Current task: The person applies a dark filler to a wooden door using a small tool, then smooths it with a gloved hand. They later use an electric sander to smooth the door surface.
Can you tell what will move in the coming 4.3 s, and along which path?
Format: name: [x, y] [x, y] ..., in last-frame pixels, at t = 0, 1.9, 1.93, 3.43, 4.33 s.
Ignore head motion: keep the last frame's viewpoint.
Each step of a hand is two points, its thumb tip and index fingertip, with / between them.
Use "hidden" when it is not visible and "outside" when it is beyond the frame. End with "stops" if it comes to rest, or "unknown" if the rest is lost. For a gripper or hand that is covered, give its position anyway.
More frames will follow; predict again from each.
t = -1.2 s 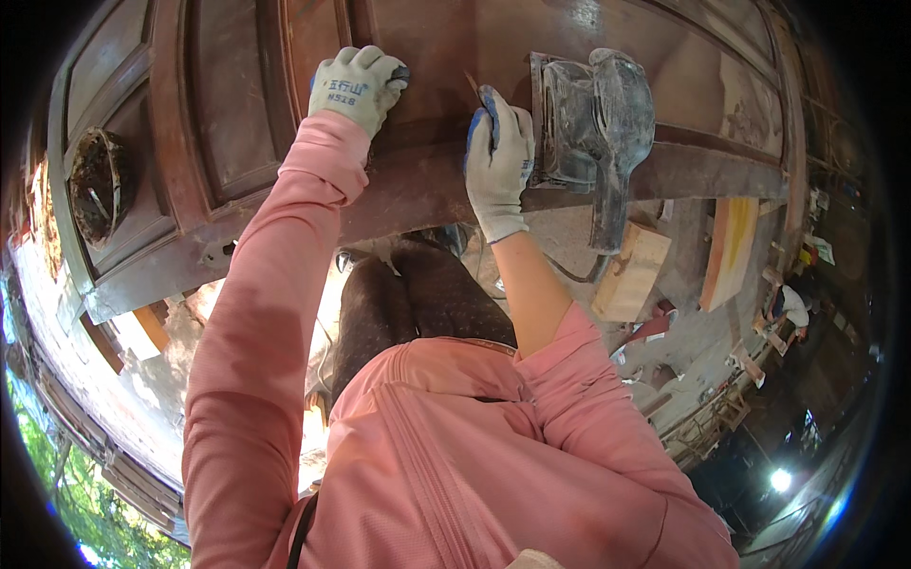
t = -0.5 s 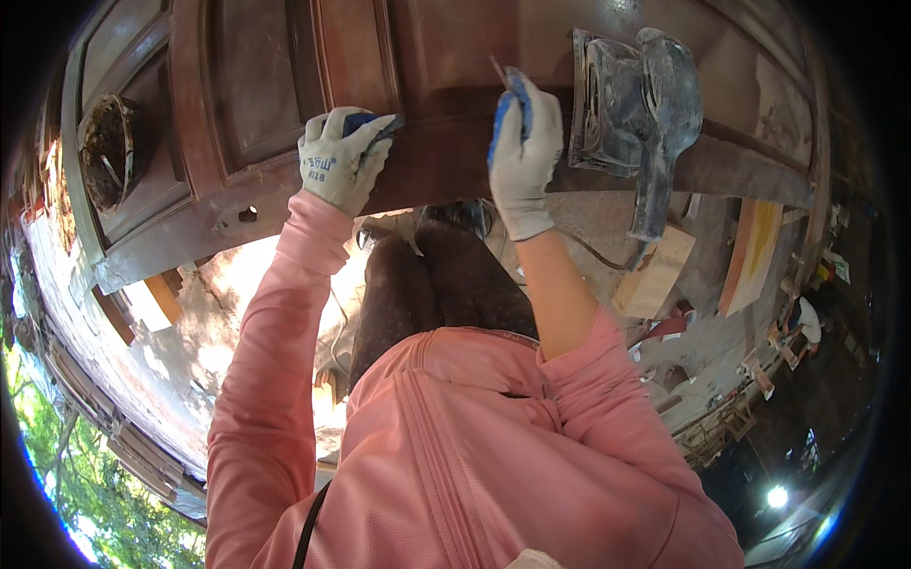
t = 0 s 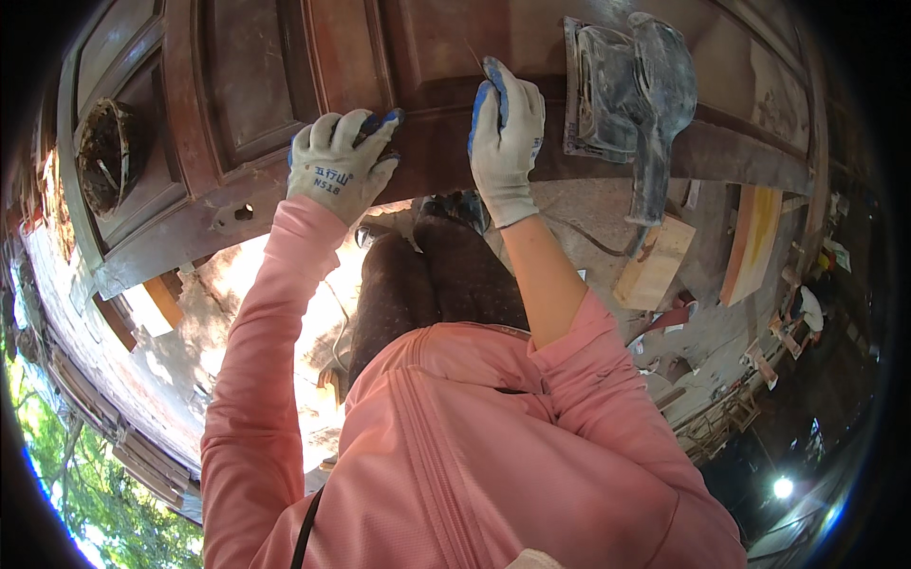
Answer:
left hand: [382, 161]/[392, 124] [383, 143]/[360, 85] [383, 145]/[367, 89] [380, 157]/[371, 111] [382, 151]/[396, 110]

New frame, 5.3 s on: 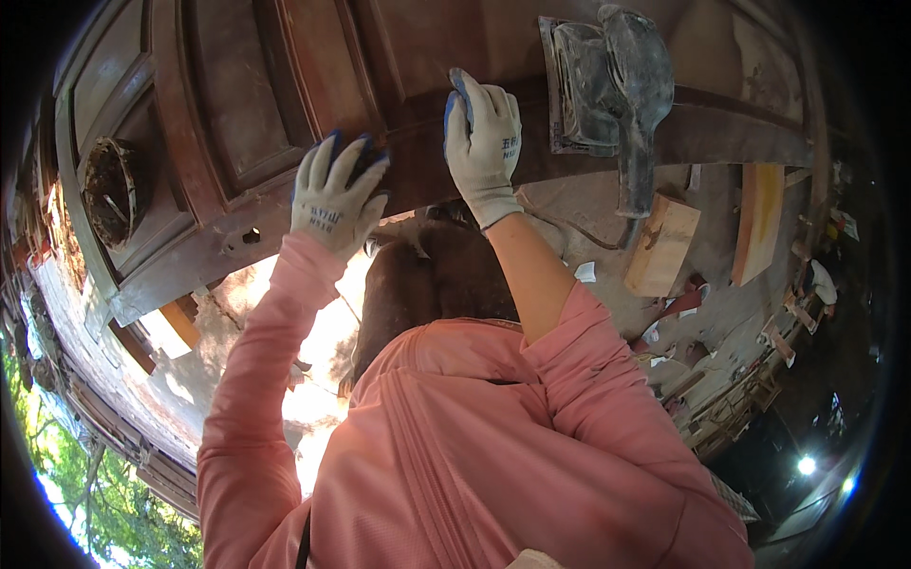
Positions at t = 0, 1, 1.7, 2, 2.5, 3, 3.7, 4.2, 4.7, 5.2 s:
bowl of dark filler: [114, 192] [114, 192] [114, 192] [114, 192] [114, 192] [114, 192] [114, 192] [114, 192] [114, 192] [132, 180]
small filler scraper: [451, 77] [448, 76] [453, 74] [449, 72] [366, 158] [424, 205] hidden hidden hidden hidden
left hand: [375, 192]/[380, 153] [395, 186]/[381, 140] [394, 207]/[357, 159] [472, 258]/[455, 200] [366, 247]/[316, 204] [359, 251]/[314, 205] [321, 257]/[291, 196] [266, 214]/[263, 206] [146, 235]/[176, 222] [168, 201]/[178, 187]
right hand: [453, 100]/[455, 75] [454, 97]/[453, 73] [459, 95]/[459, 72] [464, 96]/[459, 72] [403, 182]/[382, 163] [448, 226]/[438, 204] [538, 268]/[541, 261] [537, 273]/[537, 273] [522, 242]/[527, 243] [528, 273]/[531, 271]

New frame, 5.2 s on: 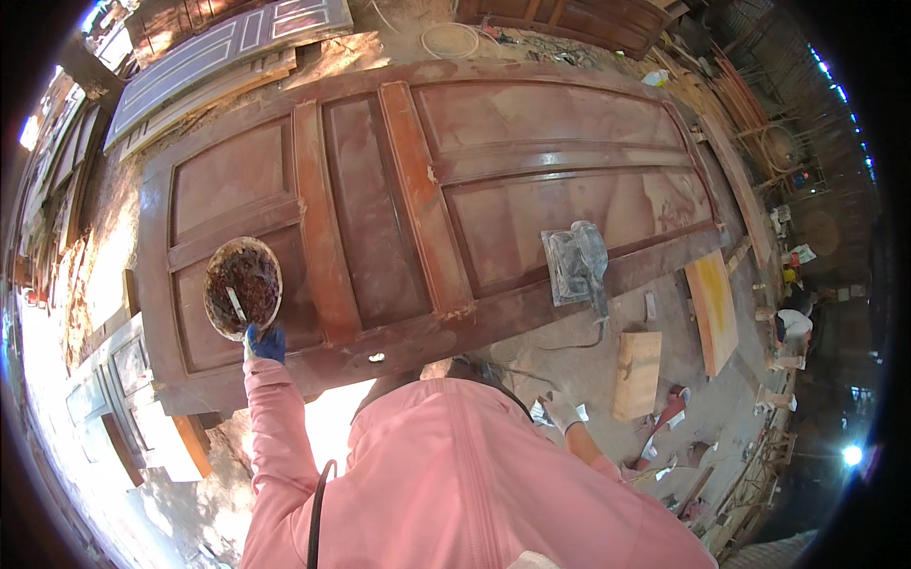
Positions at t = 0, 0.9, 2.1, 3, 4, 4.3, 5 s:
bowl of dark filler: [243, 289] [330, 311] [273, 371] [273, 352] [264, 401] [260, 397] [278, 370]
small filler scraper: hidden [370, 300] [467, 364] [478, 369] [412, 348] [402, 345] hidden
left hand: [249, 325]/[258, 317] [330, 354]/[327, 336] [311, 435]/[308, 421] [277, 403]/[300, 393] [324, 443]/[312, 441] [310, 431]/[308, 425] [315, 396]/[315, 388]
right hand: [542, 403]/[543, 403] [393, 311]/[388, 295] [487, 379]/[480, 362] [501, 385]/[492, 373] [437, 351]/[421, 342] [426, 346]/[410, 339] [333, 351]/[320, 344]

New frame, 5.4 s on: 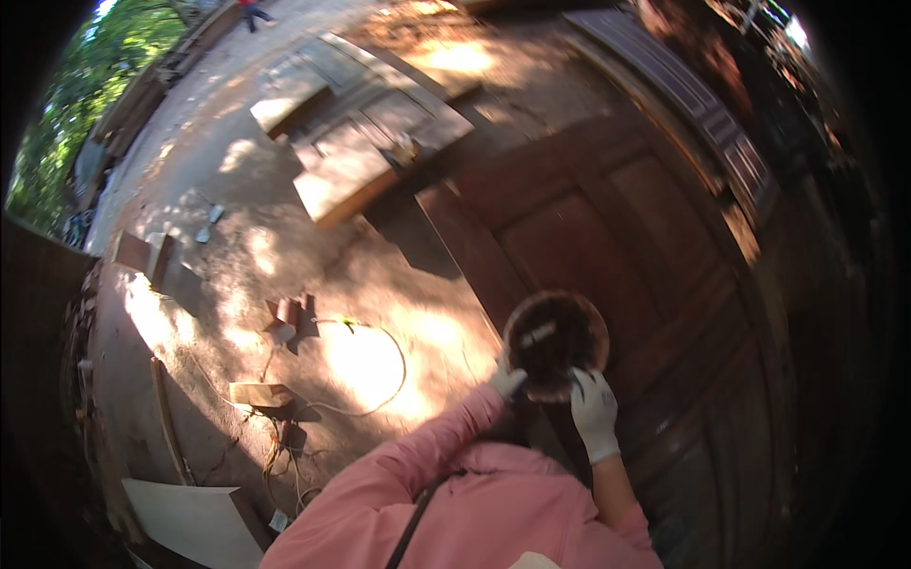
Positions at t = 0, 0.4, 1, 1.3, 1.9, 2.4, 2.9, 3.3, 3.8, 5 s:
bowl of dark filler: [555, 346] [550, 342] [550, 343] [553, 340] [557, 323] [513, 352] [575, 410] [606, 492] outside outside
left hand: [521, 367]/[520, 369] [520, 377]/[516, 366] [514, 384]/[508, 362] [523, 379]/[515, 357] [522, 342]/[512, 329] [480, 370]/[495, 374] [523, 410]/[521, 411] [583, 457]/[571, 460] [595, 480]/[624, 475] [570, 497]/[591, 487]
right hand: [575, 385]/[573, 370] [574, 374]/[576, 365] [574, 384]/[581, 371] [590, 386]/[603, 368] [618, 438]/[621, 427] [622, 525]/[620, 529] [607, 527]/[614, 519] [577, 525]/[589, 515] [422, 556]/[426, 556] outside

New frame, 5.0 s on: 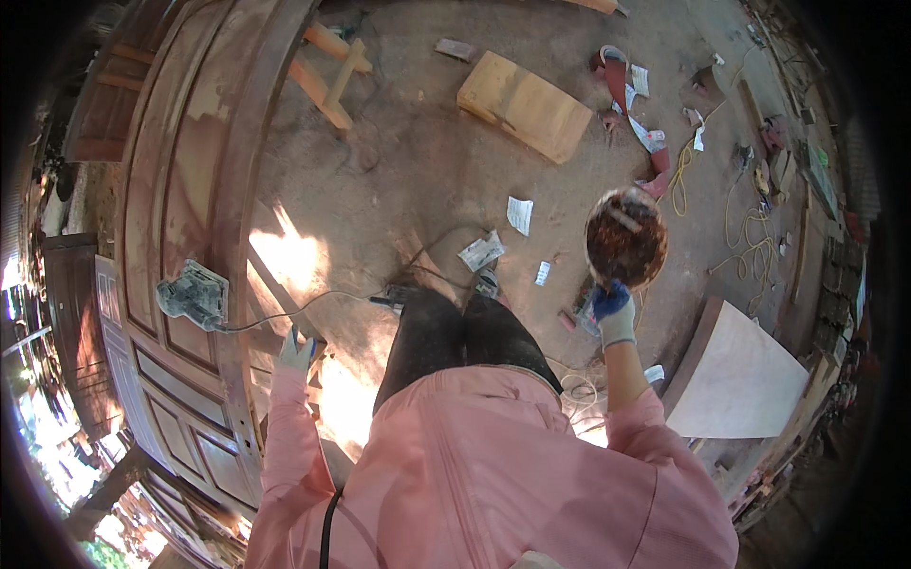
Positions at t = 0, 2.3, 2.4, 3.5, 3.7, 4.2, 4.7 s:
bowl of dark filler: [625, 239] [529, 95] stops
grey power cord: [306, 306] hidden hidden [398, 212] [382, 186] [193, 260] [289, 307]
left hand: [305, 342]/[289, 325] [588, 263]/[578, 273] [591, 266]/[580, 275] [563, 265]/[555, 271] [568, 245]/[560, 253] [576, 242]/[568, 249] [572, 257]/[565, 262]
right hand: [612, 284]/[608, 273] [537, 140]/[535, 141] [531, 141]/[529, 142] [362, 242]/[376, 246] [323, 222]/[340, 237] [196, 274]/[184, 281] [316, 320]/[305, 324]

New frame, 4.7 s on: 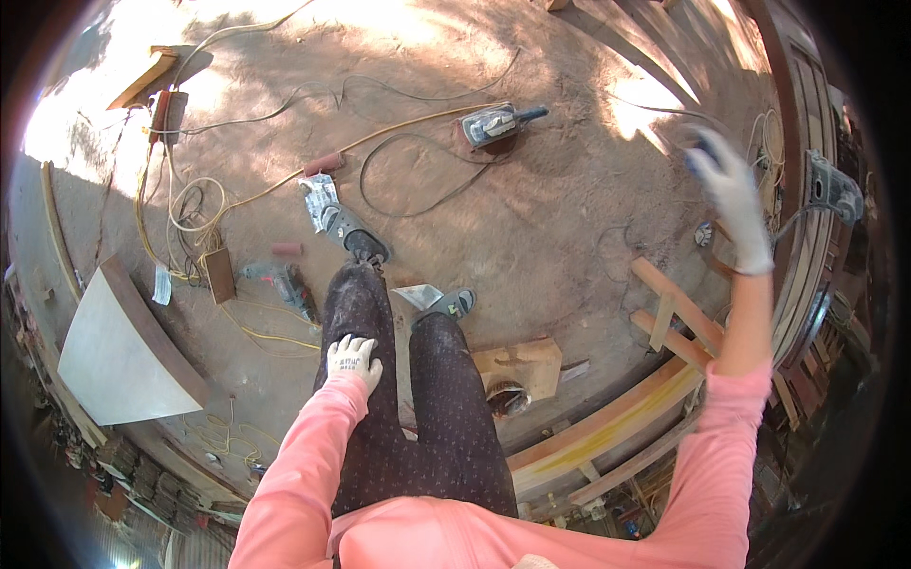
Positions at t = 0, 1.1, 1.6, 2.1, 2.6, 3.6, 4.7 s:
dusty grey electric sander: [833, 188] [833, 188] [833, 188] [833, 188] [803, 185] [470, 39] hidden
blue electric sander: [494, 128] [521, 313] [728, 400] [743, 341] [746, 338] [762, 384] [761, 355]
left hand: [376, 360]/[373, 342] [350, 347]/[346, 334] [475, 300]/[464, 284] [779, 173]/[785, 123] [734, 148]/[717, 134] [446, 60]/[441, 65] [657, 209]/[654, 203]
right hand: [697, 153]/[698, 125] [532, 365]/[521, 367] [708, 422]/[712, 412] [740, 352]/[734, 347] [742, 357]/[732, 355] [747, 411]/[744, 414] [763, 369]/[753, 361]

